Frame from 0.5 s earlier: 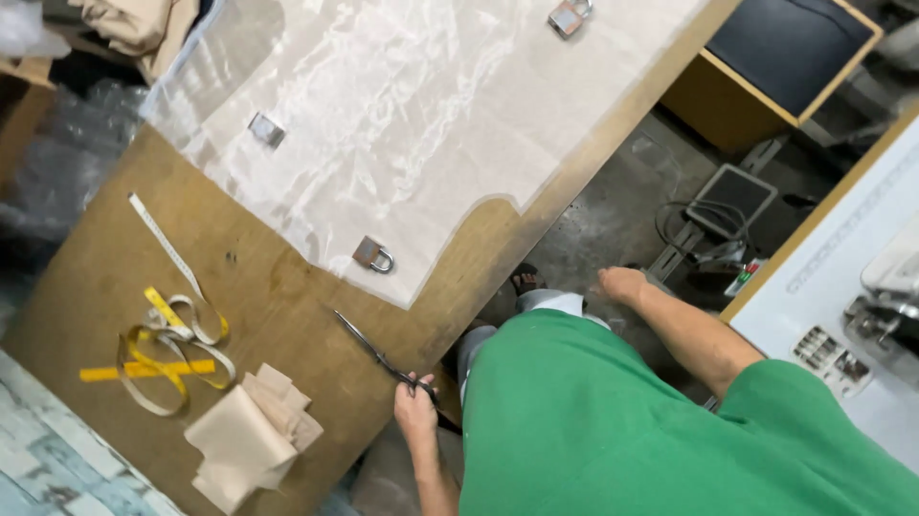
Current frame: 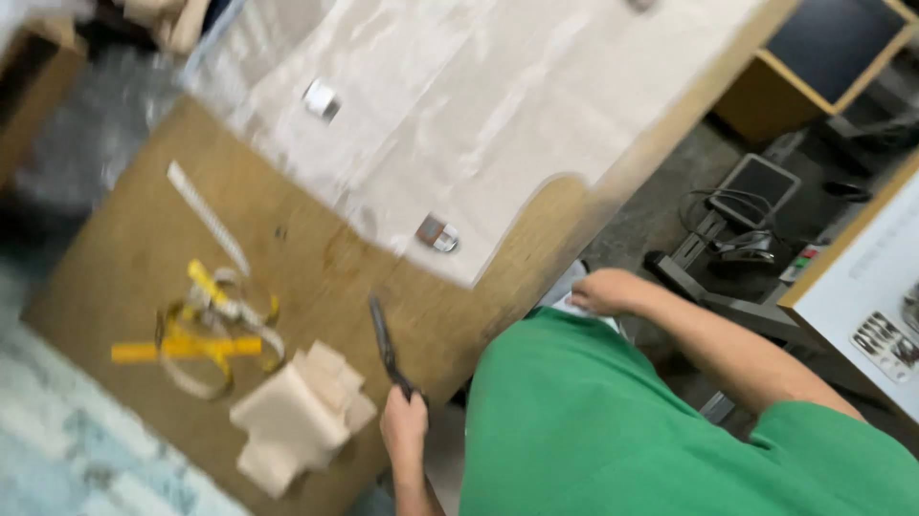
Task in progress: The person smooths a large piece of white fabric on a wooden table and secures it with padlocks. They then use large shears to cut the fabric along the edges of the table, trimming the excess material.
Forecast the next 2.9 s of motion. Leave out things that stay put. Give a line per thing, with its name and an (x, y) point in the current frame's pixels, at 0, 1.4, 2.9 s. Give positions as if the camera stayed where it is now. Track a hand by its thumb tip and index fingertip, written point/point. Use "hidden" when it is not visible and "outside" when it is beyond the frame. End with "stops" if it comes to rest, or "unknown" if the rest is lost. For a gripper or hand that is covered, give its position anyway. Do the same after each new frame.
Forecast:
large metal shears with black handles: (389, 358) (350, 296) (390, 271)
left hand: (419, 394)/(413, 401) (343, 345)/(343, 350) (412, 308)/(416, 314)
right hand: (567, 301)/(577, 300) (412, 228)/(390, 186) (397, 206)/(365, 181)

